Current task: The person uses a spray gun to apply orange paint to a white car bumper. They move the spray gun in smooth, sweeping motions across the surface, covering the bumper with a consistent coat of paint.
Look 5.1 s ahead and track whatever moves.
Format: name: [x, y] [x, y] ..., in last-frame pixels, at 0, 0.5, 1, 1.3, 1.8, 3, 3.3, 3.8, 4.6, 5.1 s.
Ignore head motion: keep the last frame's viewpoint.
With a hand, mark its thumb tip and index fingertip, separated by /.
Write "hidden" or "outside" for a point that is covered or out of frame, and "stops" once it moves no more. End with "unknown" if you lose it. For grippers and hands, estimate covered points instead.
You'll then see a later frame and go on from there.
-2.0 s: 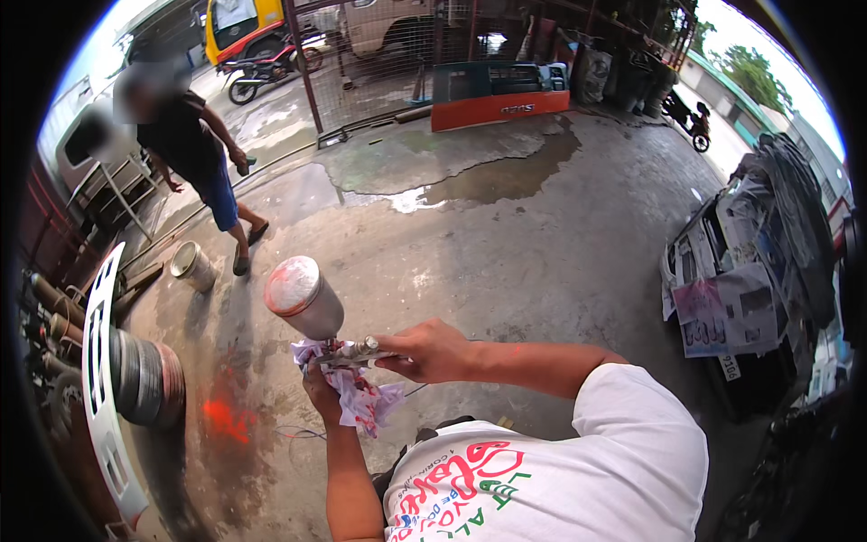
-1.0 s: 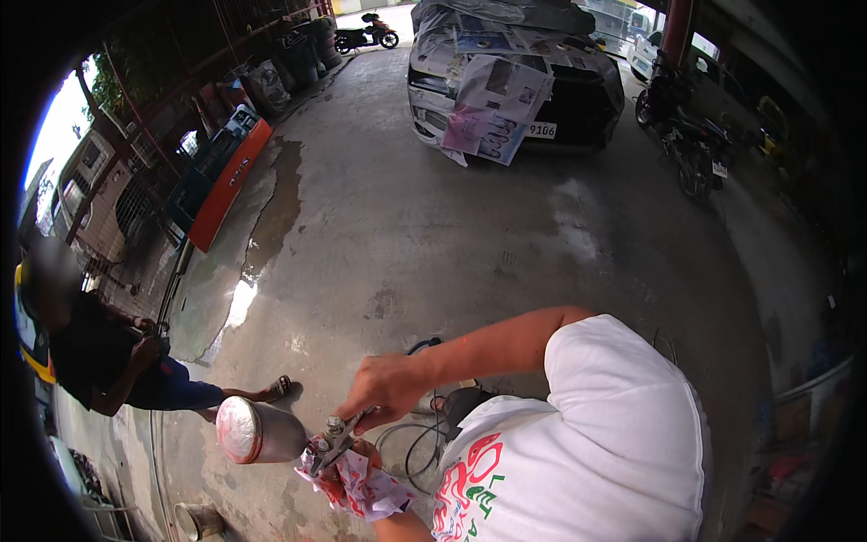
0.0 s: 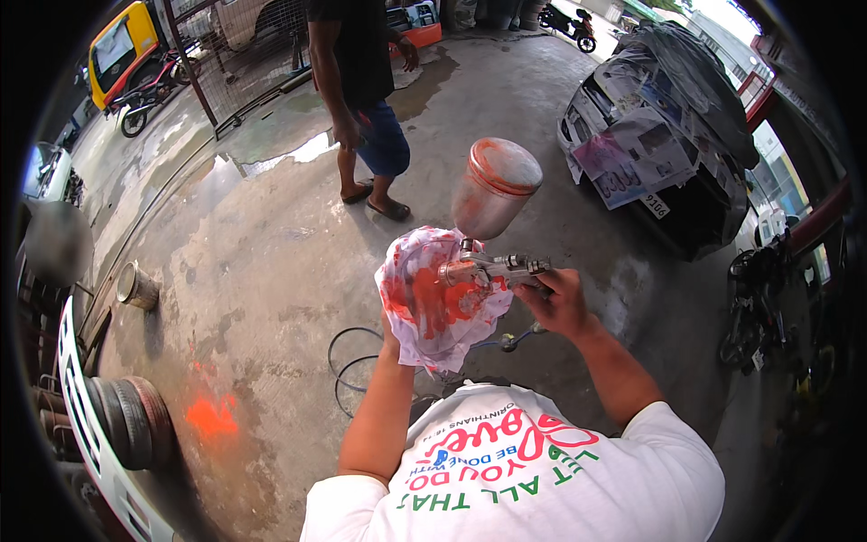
spray gun with metal paint cup: [480, 236] [518, 228] [538, 249] [532, 271] [560, 298] [567, 330] [596, 311] [586, 327] [586, 329] [577, 325]
paint-stained white rag: [436, 298] [472, 299] [496, 322] [486, 335] [516, 358] [514, 397] [515, 381] [513, 383] [495, 380] [490, 364]
blue air hose: [485, 344] [371, 355] [374, 347] [403, 355] [438, 362] hidden hidden hidden hidden [556, 435]
left hand: [408, 270]/[426, 257] [460, 268]/[484, 253] [475, 295]/[497, 281] [481, 290]/[504, 294] [515, 336]/[522, 316] [524, 352]/[532, 338] [521, 334]/[536, 323] [532, 356]/[543, 349] [518, 347]/[525, 335] [498, 333]/[501, 317]
right hand: [515, 290]/[515, 274] [550, 285]/[550, 272] [565, 312]/[565, 299] [565, 333]/[568, 309] [591, 345]/[595, 323] [600, 368]/[610, 346] [606, 373]/[614, 351] [592, 384]/[588, 362] [591, 395]/[584, 367] [584, 377]/[582, 350]

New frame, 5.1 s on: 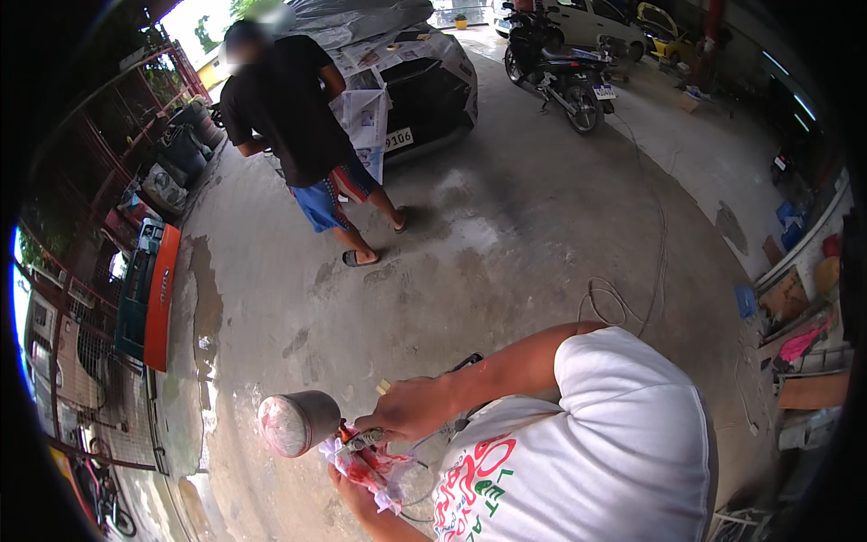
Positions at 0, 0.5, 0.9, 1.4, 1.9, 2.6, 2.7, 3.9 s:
spray gun with metal paint cup: [328, 428] [340, 390] [403, 390] [430, 352] [551, 256] [606, 159] [607, 148] [660, 100]
paint-stained white rag: [366, 469] [355, 454] [339, 382] [392, 326] [536, 214] [601, 121] [600, 115] [640, 97]
blue air hose: [417, 495] [344, 523] [350, 494] [402, 432] [559, 297] [649, 190] [652, 183] [644, 87]
left hand: [340, 453]/[336, 437] [328, 466]/[323, 446] [334, 379]/[304, 373] [391, 294]/[386, 299] [540, 206]/[526, 197] [613, 132]/[596, 111] [612, 122]/[593, 108] [595, 60]/[600, 59]
right hand: [383, 442]/[361, 427] [380, 421]/[372, 400] [412, 397]/[395, 388] [460, 377]/[453, 364] [559, 281]/[559, 273] [607, 174]/[608, 174] [610, 164]/[611, 166] [644, 98]/[646, 101]

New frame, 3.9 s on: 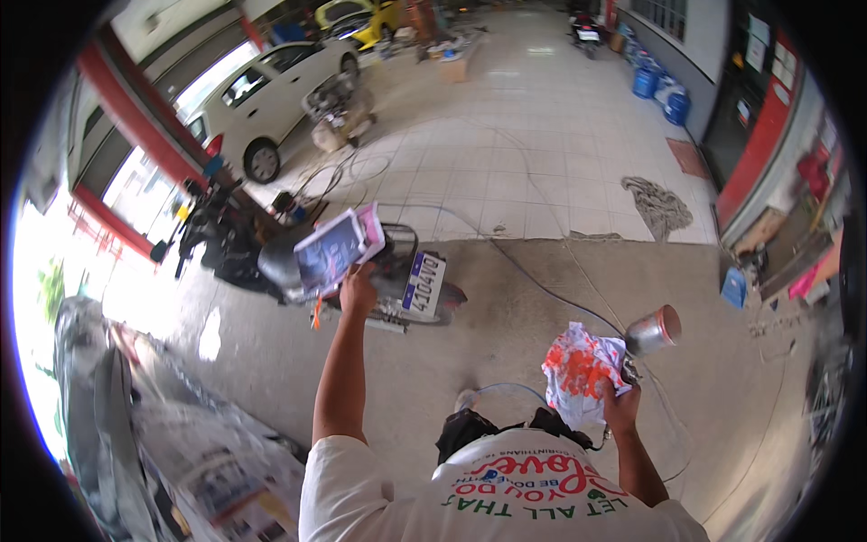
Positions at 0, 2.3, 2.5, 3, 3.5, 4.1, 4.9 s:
spray gun with metal paint cup: [637, 346] hidden outside [633, 525] [615, 498] [612, 527] hidden
paint-stained white rag: [583, 374] outside outside [567, 509] [547, 472] [568, 453] outside
folded newspaper with orange tape: [336, 251] [548, 466] [360, 391] [291, 220] [312, 240] hidden hidden
blue air hose: [549, 291] outside outside [508, 474] outside outside [736, 541]
left hand: [364, 284]/[368, 264] [523, 486]/[520, 475] [321, 448]/[309, 436] [294, 246]/[301, 238] [321, 254]/[321, 217] [581, 430]/[595, 431] outside
right hand: [601, 380]/[605, 374] outside outside [583, 530]/[595, 524] [555, 498]/[574, 495] [559, 509]/[571, 524] unknown

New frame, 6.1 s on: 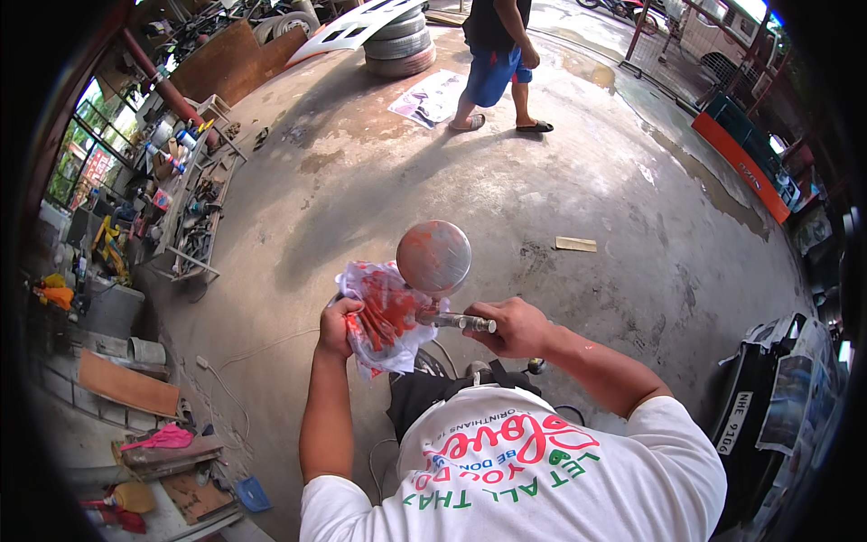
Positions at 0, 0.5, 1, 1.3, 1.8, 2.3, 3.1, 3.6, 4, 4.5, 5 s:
spray gun with metal paint cup: [439, 287] [428, 147] [428, 77] [397, 73] [320, 79] [282, 67] [250, 65] [250, 50] [267, 41] [301, 23] [319, 21]
paint-stained white rag: [386, 314] [417, 104] [401, 95] [391, 101] [349, 53] [272, 100] [225, 127] [249, 63] [263, 53] [283, 45] [305, 32]
blue air hose: [569, 411] [527, 220] [489, 117] [474, 84] [384, 81] hidden hidden hidden hidden hidden [297, 28]
left hand: [353, 302]/[376, 289] [429, 97]/[423, 76] [400, 69]/[418, 80] [397, 79]/[400, 81] [354, 51]/[352, 44] [263, 92]/[273, 92] [226, 122]/[221, 125] [247, 61]/[251, 60] [266, 50]/[267, 50] [290, 41]/[292, 42] [310, 31]/[311, 33]
right hand: [471, 336]/[468, 320] [429, 158]/[430, 148] [433, 97]/[434, 93] [417, 89]/[411, 83] [339, 92]/[337, 92] [283, 76]/[283, 71] [248, 71]/[249, 69] [243, 58]/[246, 53] [259, 46]/[264, 43] [294, 26]/[300, 25] [318, 19]/[322, 21]

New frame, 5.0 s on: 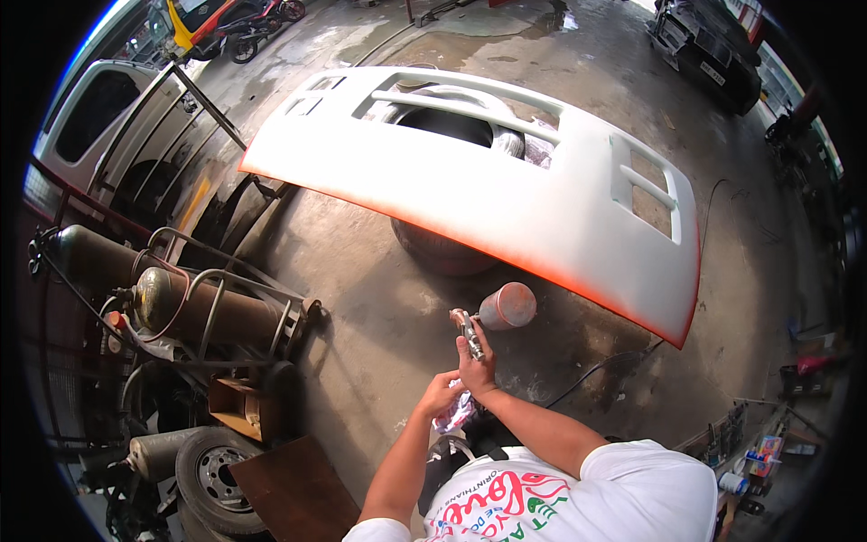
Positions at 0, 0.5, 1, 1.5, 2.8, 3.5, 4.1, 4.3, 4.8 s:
spray gun with metal paint cup: [488, 318] [453, 293] [423, 290] [454, 360] [704, 409] [614, 364] [397, 276] [337, 247] [265, 197]
paint-stained white rag: [455, 409] [397, 353] [282, 359] [338, 341] [470, 414] [376, 388] [272, 358] [254, 370] [243, 379]
blue air hose: [583, 379] [494, 346] [366, 353] [385, 349] [582, 431] [484, 419] [324, 360] [293, 347] [255, 307]
left hand: [468, 379]/[473, 375] [410, 334]/[412, 330] [290, 336]/[293, 336] [358, 322]/[360, 326] [489, 429]/[505, 423] [408, 386]/[409, 388] [284, 350]/[288, 349] [265, 354]/[269, 355] [247, 358]/[251, 359]
right hand: [458, 333]/[470, 315] [428, 293]/[444, 290] [397, 289]/[418, 285] [423, 352]/[440, 347] [696, 391]/[697, 392] [588, 352]/[593, 343] [371, 271]/[383, 264] [313, 248]/[326, 241] [249, 207]/[257, 202]

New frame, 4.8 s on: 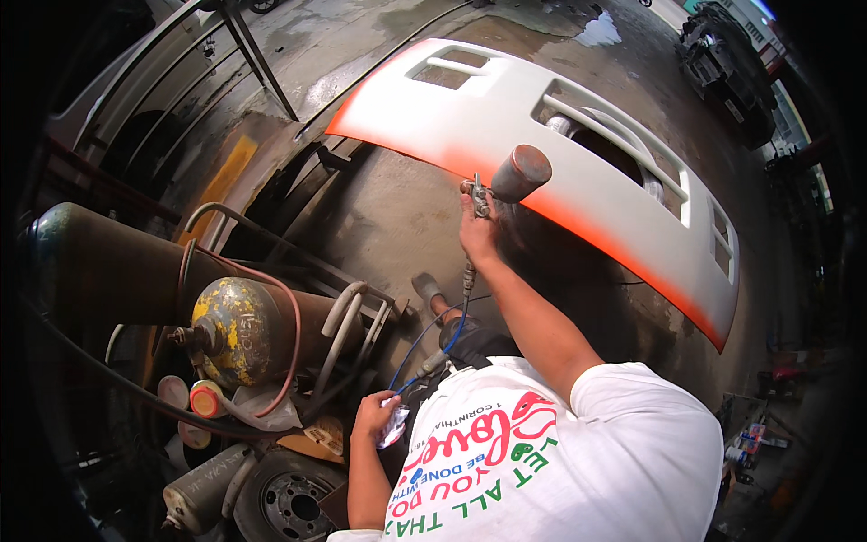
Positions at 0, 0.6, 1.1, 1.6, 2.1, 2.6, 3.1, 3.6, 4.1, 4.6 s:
spray gun with metal paint cup: [499, 190] [371, 122] [388, 126] [529, 195] [658, 303] [719, 363] [739, 376] [742, 374] [715, 339] [637, 264]
paint-stained white rag: [393, 425] [391, 372] [383, 376] [372, 408] [412, 372] [543, 343] [643, 350] [640, 351] [524, 333] [418, 358]
blue air hose: [451, 339] [370, 258] [377, 262] [455, 334] [544, 379] [640, 403] [686, 401] [689, 399] [637, 392] [537, 357]
left hand: [398, 398]/[394, 395] [390, 343]/[387, 345] [385, 346]/[381, 346] [389, 381]/[383, 375] [443, 373]/[447, 357] [574, 373]/[571, 366] [655, 392]/[656, 380] [654, 386]/[659, 374] [565, 365]/[564, 358] [440, 339]/[438, 334]
right hand: [465, 196]/[469, 189] [341, 131]/[351, 128] [359, 133]/[364, 131] [495, 194]/[499, 189] [635, 296]/[637, 288] [711, 353]/[709, 348] [736, 363]/[726, 368] [737, 362]/[730, 366] [707, 329]/[697, 331] [617, 257]/[611, 257]

